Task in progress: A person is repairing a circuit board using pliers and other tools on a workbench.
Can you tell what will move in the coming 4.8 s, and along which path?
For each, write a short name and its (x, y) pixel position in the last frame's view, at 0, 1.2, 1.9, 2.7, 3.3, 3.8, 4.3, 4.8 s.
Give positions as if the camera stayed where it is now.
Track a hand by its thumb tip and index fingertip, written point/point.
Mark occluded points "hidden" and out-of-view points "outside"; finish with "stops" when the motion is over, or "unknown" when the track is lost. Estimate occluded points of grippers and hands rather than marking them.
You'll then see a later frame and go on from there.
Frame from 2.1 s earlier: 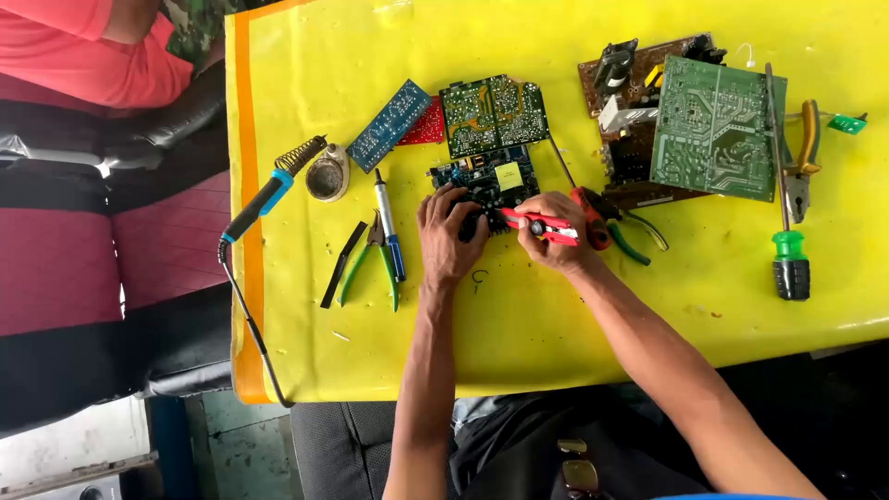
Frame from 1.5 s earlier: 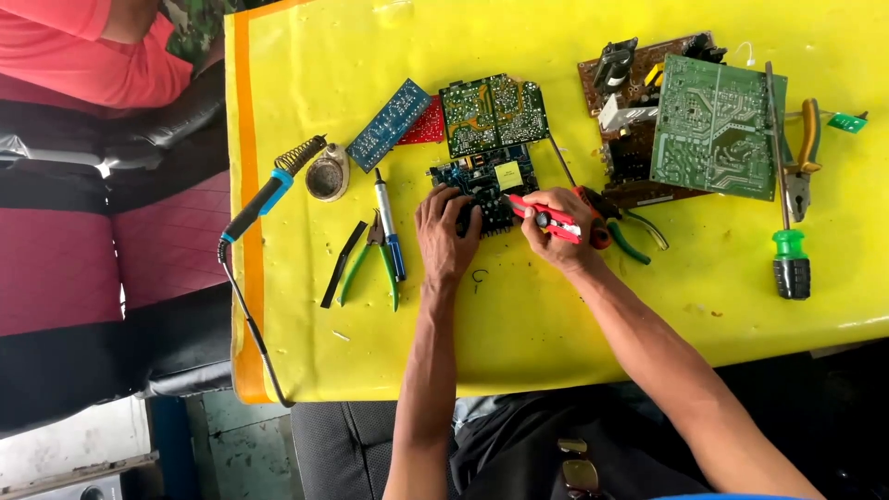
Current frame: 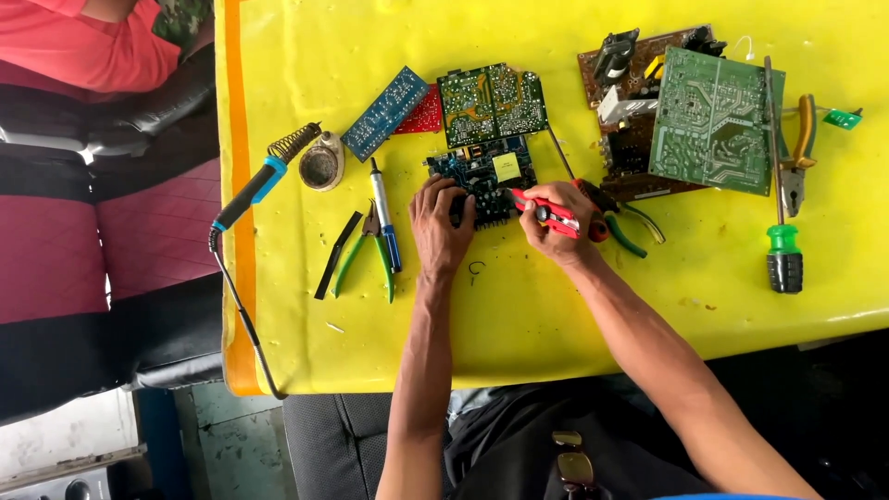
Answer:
red utility knife: (547, 212) (543, 217) (540, 217) (523, 209) (525, 206) (522, 205) (544, 206) (548, 210)
right hand: (531, 199)/(527, 199) (525, 202)/(522, 202) (522, 204)/(516, 205) (503, 201)/(500, 186) (503, 202)/(503, 185) (501, 202)/(501, 186) (521, 197)/(519, 192) (529, 195)/(524, 194)

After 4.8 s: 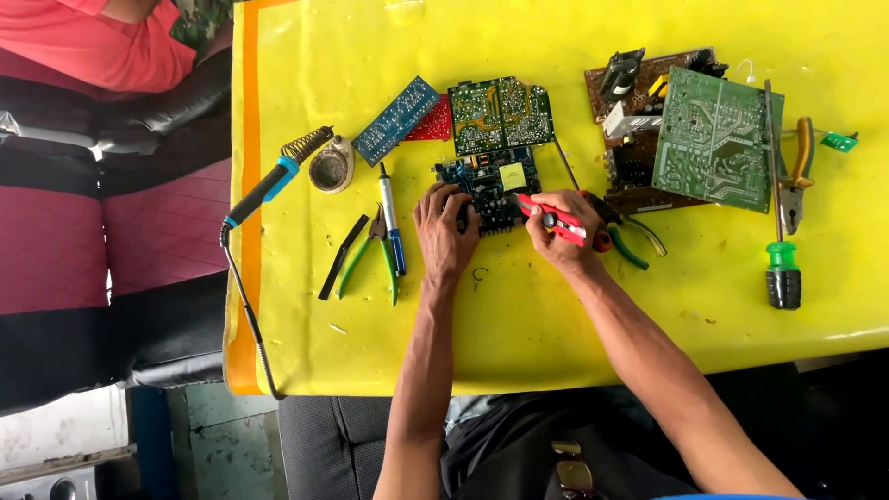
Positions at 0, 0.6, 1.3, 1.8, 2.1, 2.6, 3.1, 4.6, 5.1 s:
red utility knife: (554, 219) (551, 225) (547, 239) (550, 233) (551, 236) (553, 228) (565, 229) (564, 228) (541, 231)
right hand: (536, 205)/(530, 203) (535, 212)/(531, 209) (528, 223)/(525, 220) (529, 218)/(527, 214) (530, 222)/(528, 217) (540, 215)/(536, 212) (551, 213)/(546, 209) (547, 214)/(544, 210) (523, 221)/(521, 215)

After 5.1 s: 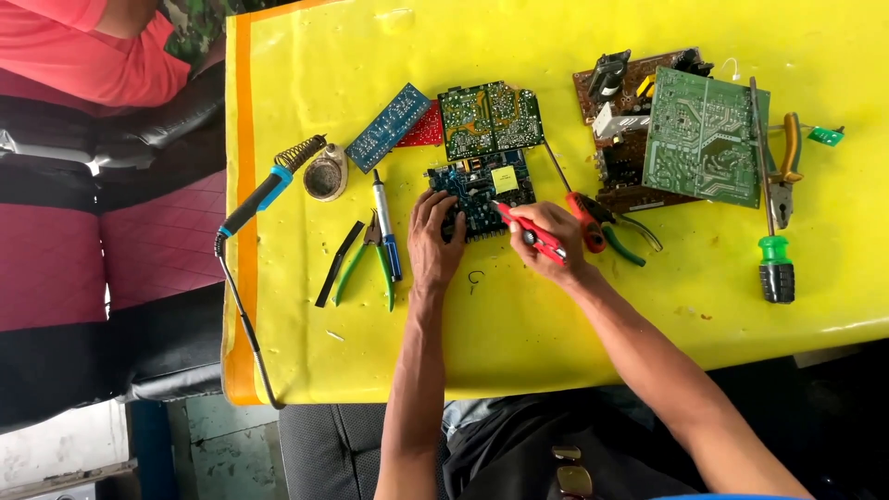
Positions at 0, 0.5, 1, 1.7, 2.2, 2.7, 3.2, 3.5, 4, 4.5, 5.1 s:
red utility knife: (533, 233) (509, 227) (499, 216) (498, 210) (498, 214) (498, 215) (498, 213) (498, 214) (504, 215) (511, 218) (503, 215)
right hand: (515, 224)/(513, 218) (491, 218)/(488, 209) (481, 209)/(478, 198) (481, 206)/(480, 190) (480, 210)/(477, 197) (478, 211)/(476, 197) (480, 209)/(478, 196) (480, 210)/(478, 198) (487, 210)/(482, 198) (493, 209)/(489, 201) (483, 209)/(480, 197)

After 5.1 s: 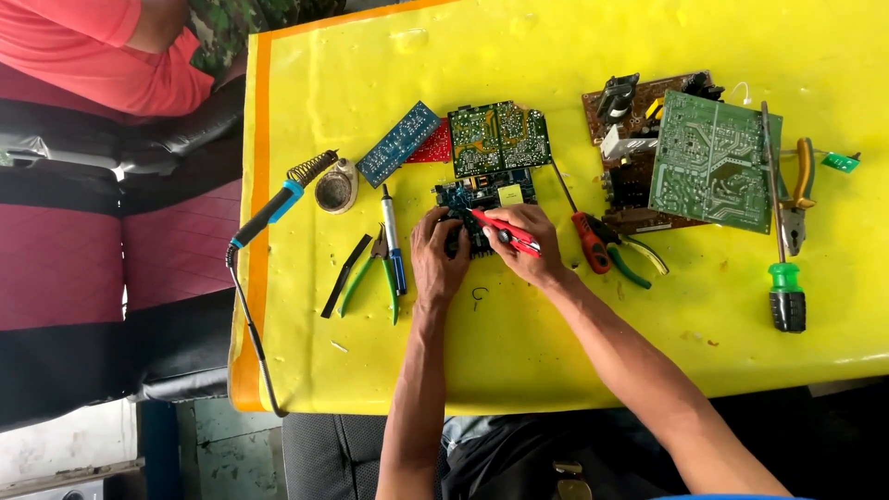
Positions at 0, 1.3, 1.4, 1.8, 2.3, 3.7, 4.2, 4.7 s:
red utility knife: (508, 233) (497, 217) stops
left hand: (464, 232)/(460, 225) (459, 211)/(451, 204) (459, 212)/(451, 207) (459, 206)/(446, 191) (454, 203)/(449, 199) (445, 213)/(449, 202) stops
right hand: (489, 227)/(486, 215) (479, 214)/(480, 197) stops

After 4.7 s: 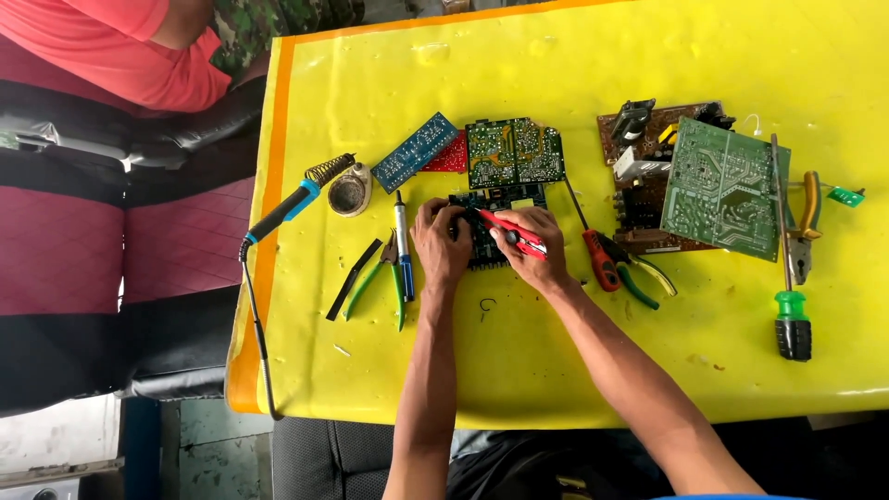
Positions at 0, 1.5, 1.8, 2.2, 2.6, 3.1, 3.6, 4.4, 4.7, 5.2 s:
left hand: (459, 222)/(461, 214) (472, 236)/(467, 228) (475, 236)/(471, 229) (473, 235)/(472, 227) (473, 232)/(470, 226) stops
right hand: (494, 230)/(496, 215) (503, 225)/(502, 215) (503, 227)/(503, 218) (506, 224)/(506, 215) (505, 229)/(505, 220) (509, 229)/(508, 223) (512, 227)/(511, 221) (500, 232)/(499, 222) stops

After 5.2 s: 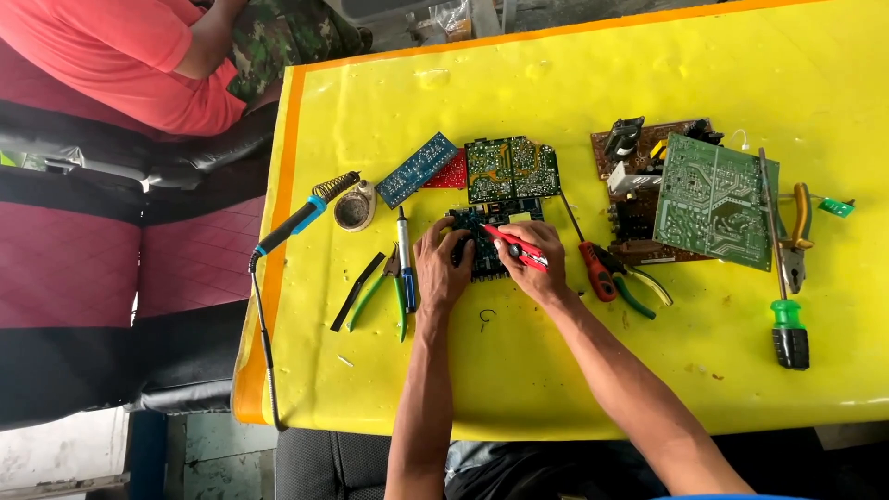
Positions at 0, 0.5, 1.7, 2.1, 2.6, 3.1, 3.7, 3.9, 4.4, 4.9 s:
red utility knife: (517, 246) (540, 240) (552, 254) (551, 261) (550, 269) (553, 267) (546, 273) (547, 272) (546, 274) (553, 276)
left hand: (471, 242)/(468, 234) (470, 244)/(474, 231) (477, 249)/(475, 236) (480, 253)/(476, 238) stops
right hand: (498, 241)/(499, 231) (524, 232)/(524, 222) (537, 245)/(535, 236) (530, 248)/(531, 245) (530, 253)/(530, 253) (534, 251)/(534, 252) (525, 258)/(526, 260) (527, 257)/(527, 258) (524, 262)/(526, 262) (534, 264)/(535, 262)

